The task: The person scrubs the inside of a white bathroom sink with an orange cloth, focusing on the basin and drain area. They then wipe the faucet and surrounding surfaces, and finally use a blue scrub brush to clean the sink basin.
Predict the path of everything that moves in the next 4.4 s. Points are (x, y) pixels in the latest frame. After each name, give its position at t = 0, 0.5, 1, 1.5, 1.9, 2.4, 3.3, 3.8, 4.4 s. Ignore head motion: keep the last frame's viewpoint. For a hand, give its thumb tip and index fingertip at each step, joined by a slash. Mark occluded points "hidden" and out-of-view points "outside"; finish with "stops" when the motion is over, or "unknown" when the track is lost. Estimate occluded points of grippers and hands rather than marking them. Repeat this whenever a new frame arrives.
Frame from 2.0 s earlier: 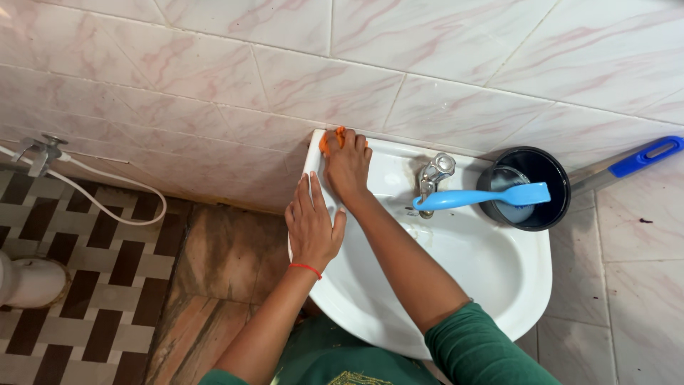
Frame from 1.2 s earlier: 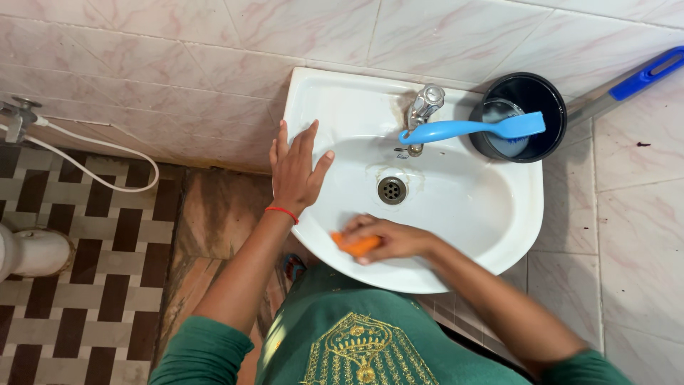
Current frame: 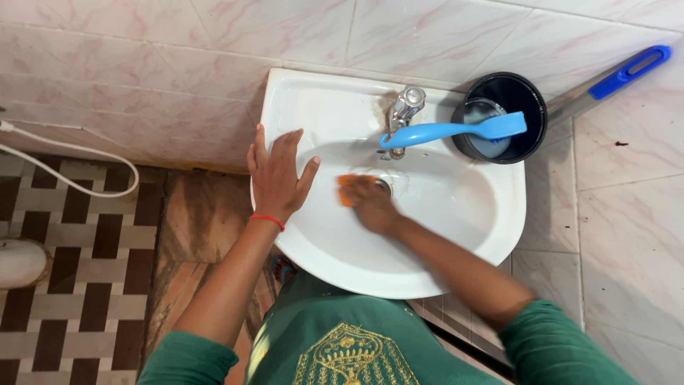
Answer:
orange cloth: (348, 189) (333, 183) (380, 215) (375, 222) (383, 222) (385, 212) (386, 239) (339, 246) (362, 222)
left hand: (316, 160)/(298, 133) (319, 163)/(303, 135) (349, 196)/(344, 169) (370, 204)/(375, 193) (371, 214)/(368, 209) (349, 221)/(359, 209) (335, 184)/(328, 174) (335, 191)/(328, 181) (357, 187)/(356, 183)
right hand: (354, 201)/(339, 184) (342, 204)/(342, 179) (378, 217)/(374, 196) (386, 219)/(379, 193) (391, 219)/(390, 202) (410, 240)/(399, 225) (392, 265)/(374, 242) (341, 275)/(326, 244) (369, 206)/(364, 192)

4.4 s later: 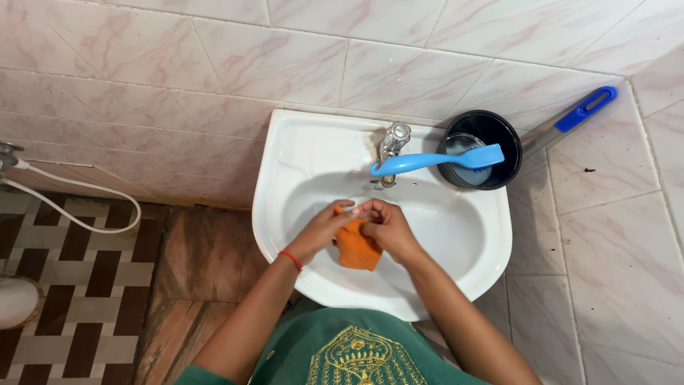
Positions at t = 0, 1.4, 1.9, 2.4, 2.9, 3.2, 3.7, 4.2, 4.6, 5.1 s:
orange cloth: (358, 244) (330, 146) (333, 142) (339, 168) (343, 171) (451, 164) (468, 152) stops
black plastic bowl: (480, 150) (481, 149) (429, 133) (311, 125) (304, 124) (320, 134) (335, 139) (326, 133) stops
blue scrub brush: (439, 158) (439, 158) (397, 186) (289, 176) (291, 177) (305, 187) (334, 191) (382, 152) (385, 142) (440, 219)
left hand: (352, 209)/(351, 206) (332, 167)/(323, 136) (350, 131)/(334, 112) (279, 140)/(270, 119) (268, 138)/(262, 114) (284, 147)/(278, 124) (305, 151)/(297, 128) (289, 129)/(289, 113) (297, 129)/(283, 112) (318, 190)/(297, 166)
right hand: (364, 228)/(358, 215) (486, 175)/(494, 175) (460, 159)/(456, 150) (370, 114)/(353, 125) (348, 160)/(360, 137) (471, 164)/(484, 130) (321, 207)/(339, 166) (394, 159)/(375, 143) (390, 150)/(379, 133) (454, 236)/(452, 218)

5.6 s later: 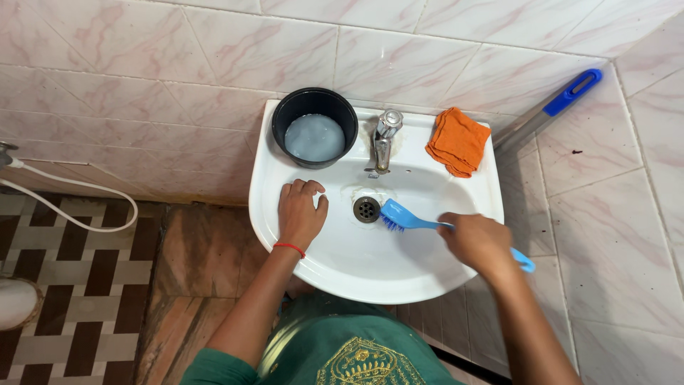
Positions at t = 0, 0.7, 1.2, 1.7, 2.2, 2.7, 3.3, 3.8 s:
blue scrub brush: (451, 228) (388, 227) (399, 225) (420, 218) (392, 207) (417, 215) (481, 235) (472, 169)
right hand: (442, 230)/(442, 225) (387, 232)/(384, 231) (397, 229)/(397, 230) (417, 222)/(411, 216) (394, 215)/(395, 211) (418, 220)/(415, 211) (472, 237)/(475, 229) (460, 161)/(466, 172)

